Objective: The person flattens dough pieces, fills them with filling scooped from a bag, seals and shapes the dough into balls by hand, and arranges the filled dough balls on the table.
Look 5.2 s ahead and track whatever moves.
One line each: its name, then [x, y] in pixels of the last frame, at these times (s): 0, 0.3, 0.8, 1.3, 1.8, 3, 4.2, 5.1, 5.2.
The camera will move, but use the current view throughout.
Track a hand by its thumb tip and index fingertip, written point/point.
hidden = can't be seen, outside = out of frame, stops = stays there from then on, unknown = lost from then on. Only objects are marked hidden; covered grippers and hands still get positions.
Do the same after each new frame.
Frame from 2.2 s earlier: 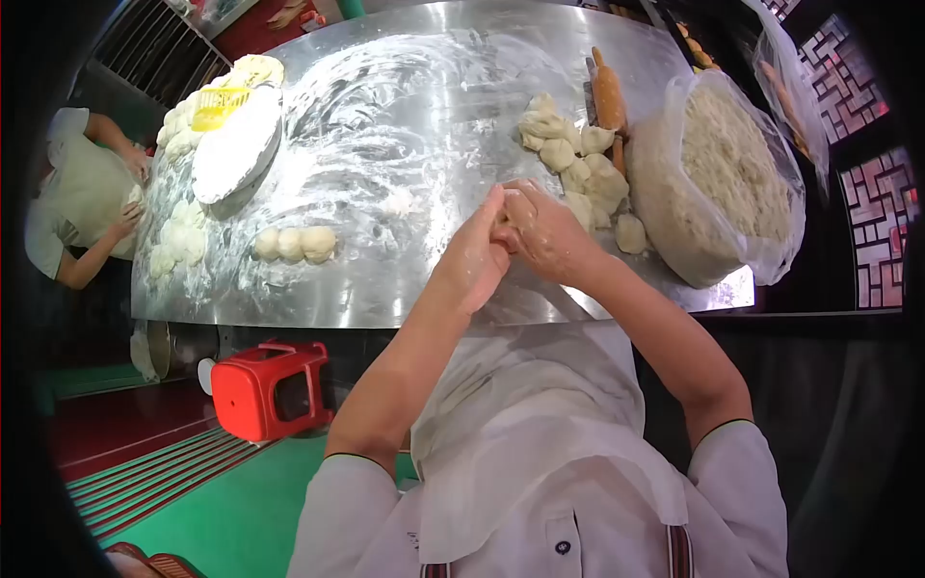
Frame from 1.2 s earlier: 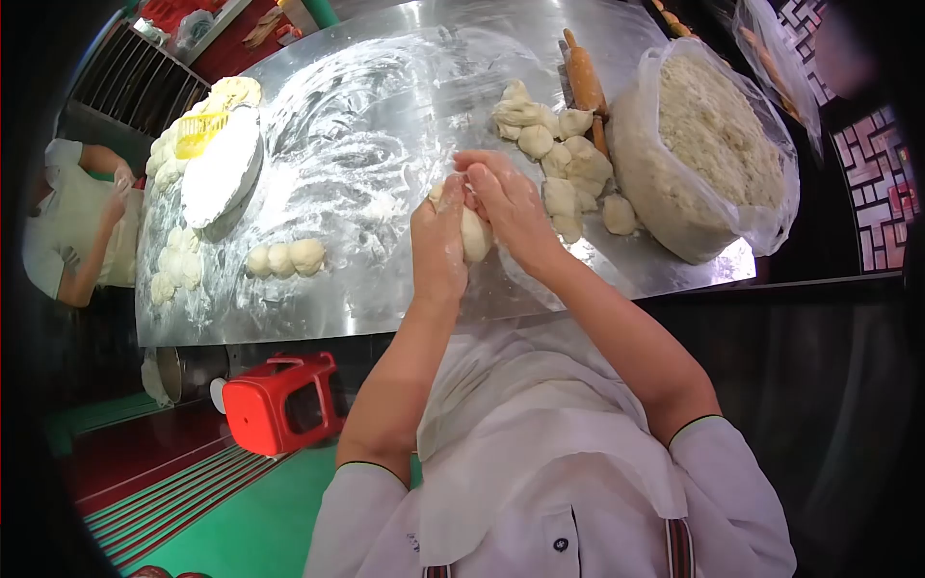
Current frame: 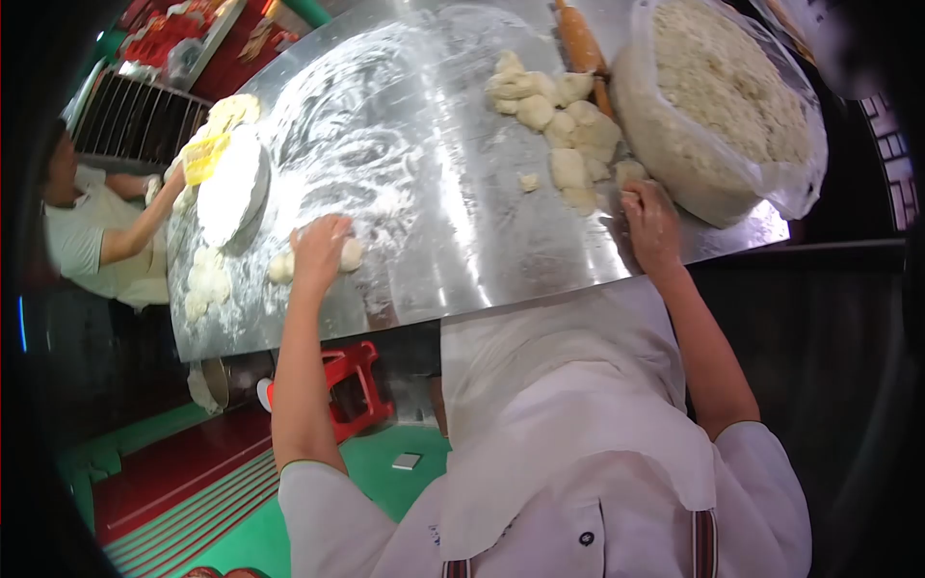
filled dough ball: [568, 169] [568, 169] [512, 162] [449, 226] [462, 230] [737, 54] [709, 25] [467, 209] [452, 214]
left hand: [352, 231]/[350, 230] [518, 192]/[504, 159] [504, 169]/[502, 136] [436, 198]/[444, 167] [471, 195]/[463, 161] [729, 53]/[722, 45] [698, 19]/[682, 7] [476, 203]/[500, 190] [448, 188]/[483, 184]
right hand: [625, 198]/[628, 192] [628, 199]/[630, 189] [624, 208]/[623, 200] [515, 209]/[509, 164] [550, 206]/[545, 169] [720, 71]/[729, 72] [735, 74]/[735, 25] [470, 199]/[462, 184] [463, 211]/[457, 194]

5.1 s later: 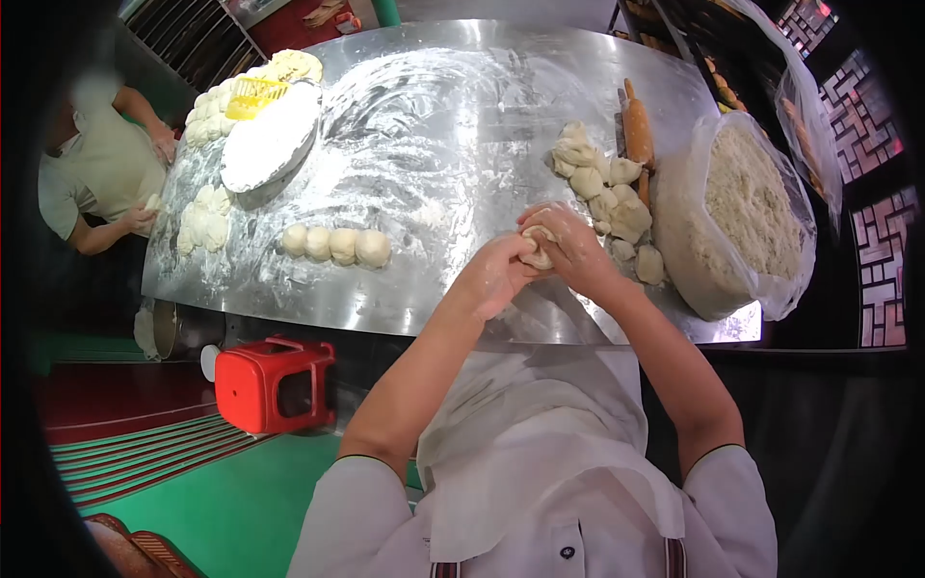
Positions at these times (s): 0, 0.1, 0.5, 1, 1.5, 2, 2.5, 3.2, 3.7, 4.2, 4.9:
filled dough ball: [538, 247] [526, 247] [539, 244] [535, 245] [526, 288] [499, 257] [406, 254] stops
filled dough ball: [572, 152] [572, 152] [572, 152] [572, 152] [572, 152] [572, 152] [572, 152] [575, 151] [509, 228] [495, 223] [470, 215]
left hand: [536, 245]/[556, 240] [518, 223]/[543, 230] [526, 219]/[566, 248] [489, 205]/[536, 191] [530, 223]/[554, 250] [500, 223]/[516, 227] [421, 227]/[404, 239] [576, 151]/[576, 135] [516, 197]/[512, 176] [555, 224]/[547, 187] [469, 207]/[462, 182]
right hand: [534, 239]/[529, 224] [528, 248]/[526, 231] [530, 246]/[545, 235] [549, 202]/[543, 179] [525, 261]/[528, 256] [600, 251]/[606, 239] [643, 281]/[648, 268] [644, 280]/[648, 268] [642, 282]/[645, 269] [640, 285]/[641, 271] [494, 279]/[501, 250]

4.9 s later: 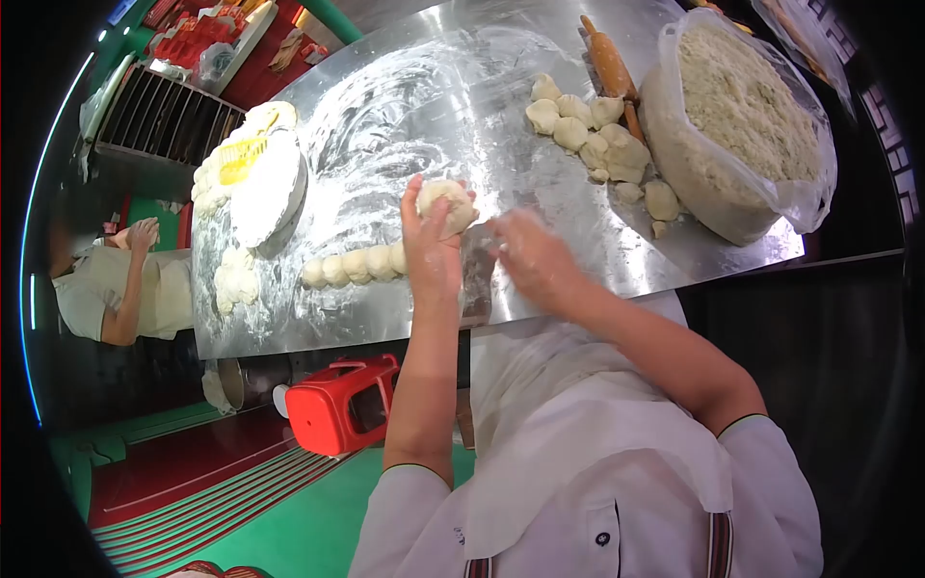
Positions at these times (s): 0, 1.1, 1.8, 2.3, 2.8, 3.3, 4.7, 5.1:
filled dough ball: [445, 207] [580, 167] [747, 76] [777, 71] [744, 62] [657, 68] [521, 220] [539, 208]
left hand: [442, 200]/[433, 177] [569, 148]/[577, 135] [727, 50]/[727, 57] [770, 83]/[759, 75] [727, 66]/[721, 47] [598, 32]/[630, 38] [525, 220]/[538, 200] [518, 187]/[568, 190]
right hand: [494, 260]/[490, 230] [702, 69]/[705, 59] [753, 85]/[753, 66] [765, 96]/[767, 80] [771, 98]/[771, 91] [632, 134]/[643, 35] [529, 216]/[513, 200] [538, 231]/[535, 187]

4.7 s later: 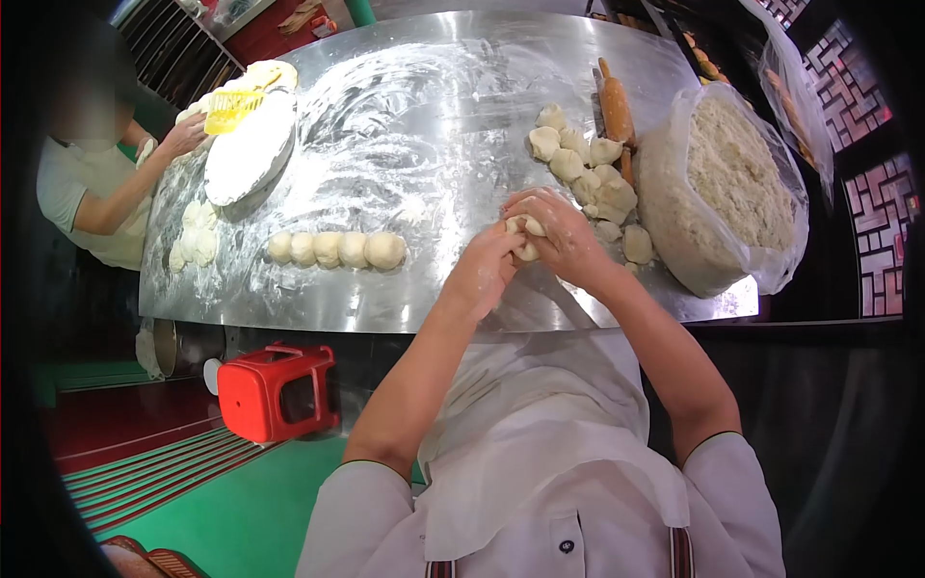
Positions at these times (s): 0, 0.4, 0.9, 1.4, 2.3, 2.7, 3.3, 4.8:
filled dough ball: [525, 236] [542, 228] [513, 234] [503, 229] [444, 255] [290, 215] [298, 226] [298, 226]
filled dough ball: [543, 142] [543, 142] [543, 142] [543, 142] [543, 142] [543, 142] [543, 142] [505, 231]
left hand: [516, 237]/[530, 221] [525, 204]/[566, 218] [469, 168]/[503, 164] [466, 175]/[497, 188] [436, 202]/[463, 221] [291, 181]/[289, 202] [508, 149]/[502, 121] [504, 239]/[492, 219]
right hand: [523, 234]/[512, 216] [526, 250]/[532, 208] [484, 224]/[486, 203] [514, 232]/[512, 213] [551, 230]/[550, 215] [631, 260]/[628, 243] [630, 266]/[630, 247] [584, 226]/[587, 214]

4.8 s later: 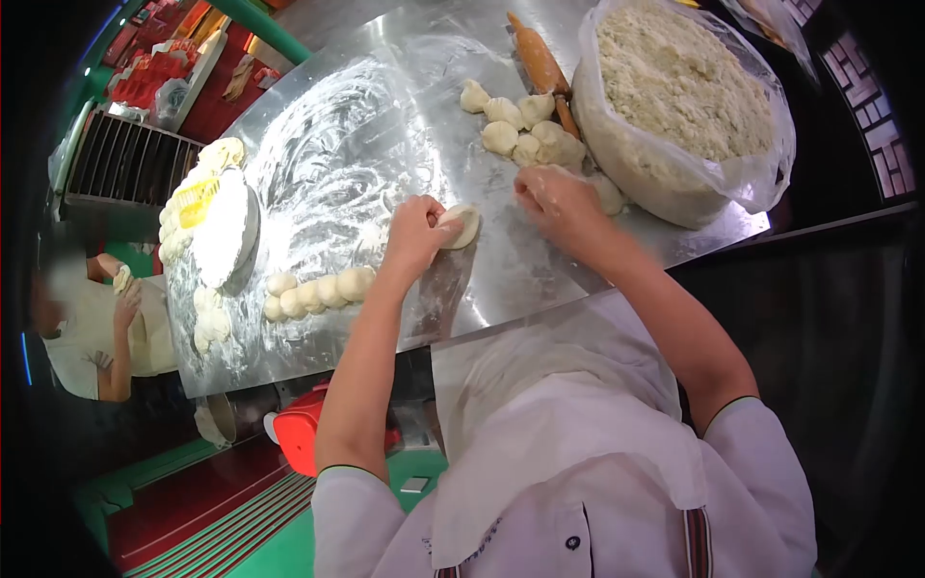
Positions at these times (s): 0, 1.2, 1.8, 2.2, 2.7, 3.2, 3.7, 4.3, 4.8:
filled dough ball: [458, 227] [621, 66] [657, 54] [674, 43] [654, 41] [582, 72] [478, 228] [471, 230] [456, 243]
left hand: [456, 237]/[441, 221] [633, 59]/[641, 41] [654, 43]/[655, 36] [699, 57]/[679, 42] [663, 39]/[651, 24] [571, 53]/[588, 55] [475, 228]/[491, 207] [428, 217]/[489, 217] [388, 226]/[440, 187]
right hand: [525, 199]/[524, 186] [672, 79]/[683, 70] [713, 84]/[696, 38] [690, 69]/[690, 51] [709, 67]/[705, 62] [581, 99]/[580, 47] [463, 224]/[453, 205] [457, 238]/[474, 223] [432, 192]/[427, 159]

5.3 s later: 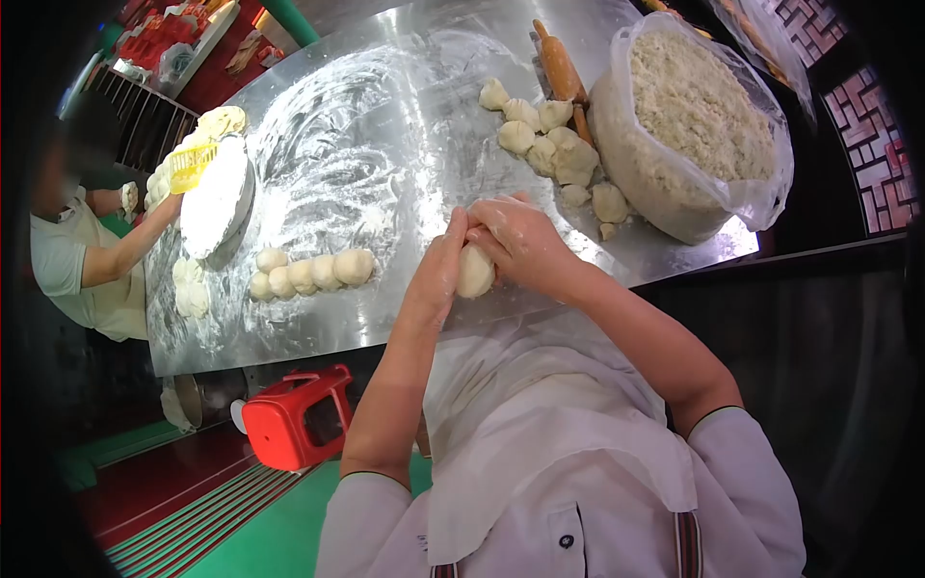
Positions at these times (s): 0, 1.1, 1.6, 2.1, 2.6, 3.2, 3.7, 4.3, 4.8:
filled dough ball: [473, 269] [290, 253] stops
pale dough piece: [516, 137] [516, 137] [473, 201] [469, 217] [465, 232] [388, 204] [422, 230] [587, 112] [661, 68]
left hand: [459, 209]/[494, 238] [464, 158]/[460, 135] [474, 198]/[475, 172] [516, 205]/[507, 164] [470, 229]/[455, 221] [376, 195]/[381, 174] [424, 217]/[434, 201] [617, 101]/[624, 94] [685, 57]/[681, 54]
right hand: [473, 240]/[475, 234] [608, 232]/[608, 215] [610, 236]/[610, 224] [568, 241]/[566, 227] [510, 205]/[513, 200] [420, 345]/[394, 296] [586, 133]/[590, 84] [683, 123]/[698, 104] [706, 99]/[715, 86]

